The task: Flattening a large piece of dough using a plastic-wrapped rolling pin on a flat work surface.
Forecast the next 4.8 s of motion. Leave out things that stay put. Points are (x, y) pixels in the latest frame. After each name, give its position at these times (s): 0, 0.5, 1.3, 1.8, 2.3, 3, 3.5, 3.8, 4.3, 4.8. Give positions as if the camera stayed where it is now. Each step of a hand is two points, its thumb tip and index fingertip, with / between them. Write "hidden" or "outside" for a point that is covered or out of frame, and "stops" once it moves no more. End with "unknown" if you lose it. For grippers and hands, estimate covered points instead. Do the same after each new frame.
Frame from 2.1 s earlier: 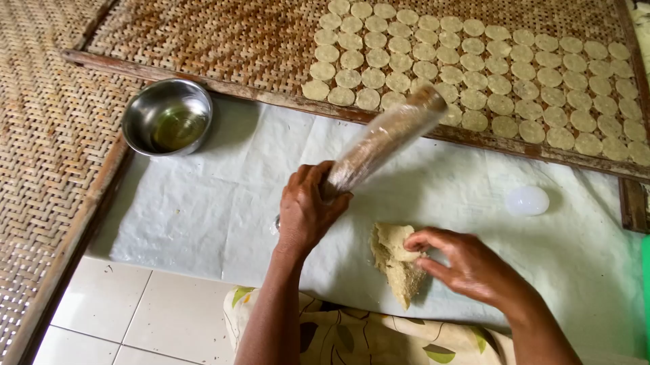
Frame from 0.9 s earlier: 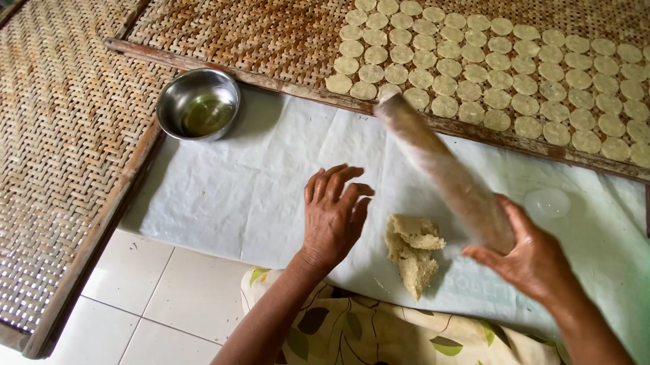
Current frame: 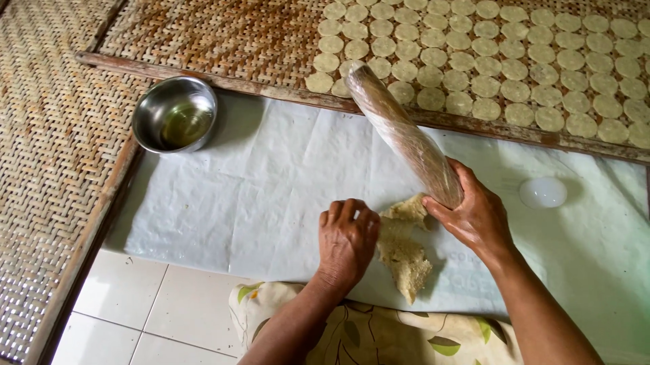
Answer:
plastic-wrapped wooden rolling pin: (404, 137) (410, 137) (384, 196) (391, 240) (389, 223) (392, 208) (387, 225) (393, 248) (400, 230) (403, 200)
left hand: (373, 222)/(371, 223) (350, 224)/(348, 225) (304, 191)/(307, 181) (377, 222)/(362, 212) (361, 201)/(366, 161) (371, 182)/(364, 148) (363, 243)/(357, 208) (372, 260)/(370, 218) (379, 218)/(372, 178) (358, 152)/(371, 115)
right hand: (425, 204)/(447, 165) (421, 204)/(444, 171) (436, 248)/(431, 211) (428, 279)/(432, 224) (432, 218)/(424, 191) (435, 196)/(430, 176) (434, 249)/(429, 207) (437, 269)/(443, 229) (437, 219)/(431, 194) (441, 159)/(435, 152)

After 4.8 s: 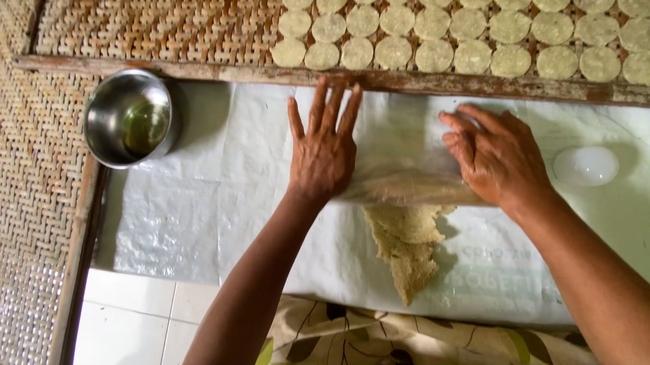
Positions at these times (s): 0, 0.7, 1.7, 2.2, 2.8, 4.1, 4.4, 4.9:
plastic-wrapped wooden rolling pin: (406, 189) (396, 223) (390, 221) (399, 248) (393, 259) (385, 199) (386, 224) (393, 216)
left hand: (346, 137)/(354, 89) (362, 213)/(347, 171) (350, 232)/(363, 198) (381, 228)/(366, 186) (368, 266)/(370, 240) (362, 182)/(352, 137) (368, 231)/(348, 189) (341, 237)/(360, 202)
right hand: (449, 134)/(444, 119) (444, 217)/(467, 165) (452, 232)/(442, 198) (436, 214)/(438, 182) (471, 272)/(465, 230) (429, 176)/(434, 142) (431, 227)/(454, 178) (463, 225)/(446, 187)

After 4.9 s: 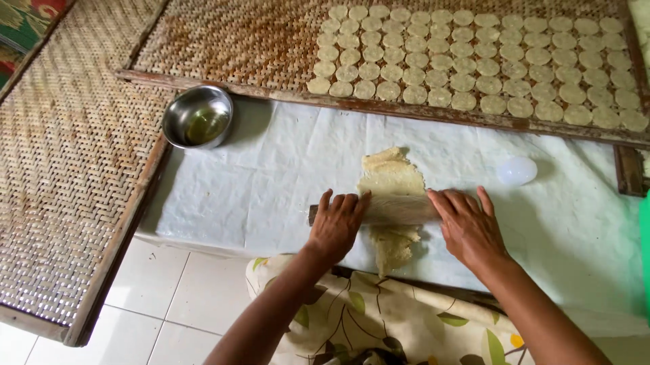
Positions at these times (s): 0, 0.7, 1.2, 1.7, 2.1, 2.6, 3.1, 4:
plastic-wrapped wooden rolling pin: (391, 211) (444, 109) (451, 115) (462, 115) (425, 155) (395, 244) (393, 230) (404, 193)
piece of pale yellow dough: (392, 198) (392, 198) (390, 212) (406, 228) (399, 217) stops
left hand: (350, 224)/(367, 195) (371, 135)/(380, 111) (377, 160)/(376, 161) (401, 204)/(399, 212) (388, 229)/(394, 234) (365, 227)/(360, 208) (358, 218)/(357, 194) (341, 159)/(363, 123)
right hand: (445, 225)/(432, 190) (479, 179)/(502, 152) (481, 186)/(503, 160) (490, 191)/(513, 166) (469, 221)/(481, 189) (433, 269)/(437, 234) (428, 229)/(426, 199) (431, 153)/(437, 160)

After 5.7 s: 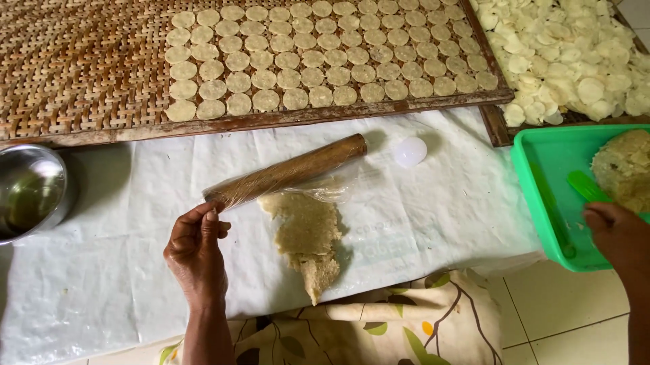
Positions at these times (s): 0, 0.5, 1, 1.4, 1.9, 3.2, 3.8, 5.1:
green plastic spatula: (551, 210) (518, 206) (473, 202) (369, 218) (372, 218) (386, 209) (383, 208) (346, 227)
left hand: (215, 213)/(212, 207) (165, 215)/(183, 198) (287, 276)/(297, 277) (291, 295)/(301, 294) (290, 293)/(300, 292) (327, 234)/(327, 227) (319, 222)/(319, 213) (284, 230)/(297, 224)

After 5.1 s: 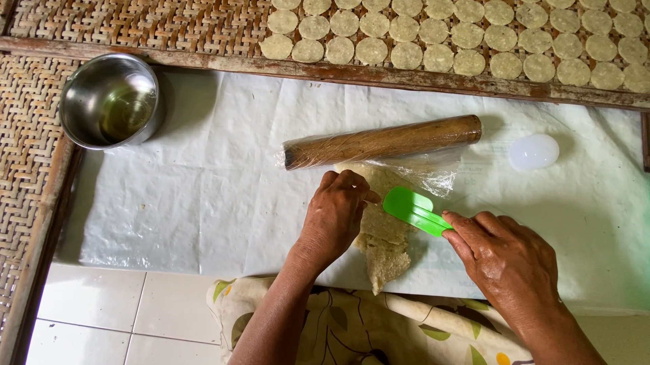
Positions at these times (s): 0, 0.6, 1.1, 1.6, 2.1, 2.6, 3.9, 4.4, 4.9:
green plastic spatula: (435, 223) (433, 225) (441, 222) (447, 216) (461, 212) (487, 207) (499, 227) stops
left hand: (359, 205)/(375, 203) (356, 203)/(370, 201) (356, 204)/(369, 201) (366, 206)/(376, 208) (375, 209)/(374, 204) (374, 197)/(378, 198) (397, 214)/(424, 220) (370, 198)/(397, 192) (369, 191)/(393, 182)
right hand: (452, 236)/(451, 214) (448, 240)/(447, 222) (457, 239)/(456, 217) (466, 237)/(467, 214) (479, 232)/(482, 209) (507, 227)/(509, 208) (477, 242)/(483, 232) outside outside

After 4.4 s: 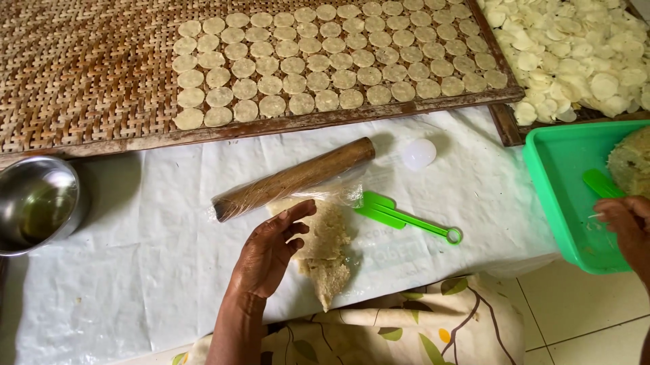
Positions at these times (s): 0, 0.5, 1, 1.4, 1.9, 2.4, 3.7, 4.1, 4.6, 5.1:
plastic-wrapped wooden rolling pin: (295, 179) (295, 179) (295, 179) (300, 179) (305, 189) (288, 183) (248, 182) (253, 180) (264, 186) (260, 201)
piece of pale yellow dough: (322, 246) (322, 246) (322, 246) (322, 246) (322, 246) (322, 246) (331, 241) (318, 235) (327, 229) (327, 229)
green plastic spatula: (404, 218) (404, 218) (404, 218) (404, 218) (404, 218) (404, 218) (404, 218) (404, 218) (421, 213) (439, 207)
left hand: (284, 216)/(308, 208) (282, 211)/(302, 199) (250, 208)/(252, 217) (275, 203)/(264, 168) (267, 200)/(269, 185) (271, 207)/(258, 176) (240, 206)/(214, 186) (245, 207)/(220, 187) (256, 208)/(234, 184) (255, 223)/(236, 201)
right hand: (607, 208)/(602, 209) (625, 230)/(619, 224) (444, 197)/(438, 176) (347, 165)/(331, 151) (346, 189)/(321, 158) (310, 170)/(279, 151) (346, 293)/(323, 276) (331, 258)/(315, 233) (343, 201)/(337, 195) (434, 215)/(426, 198)

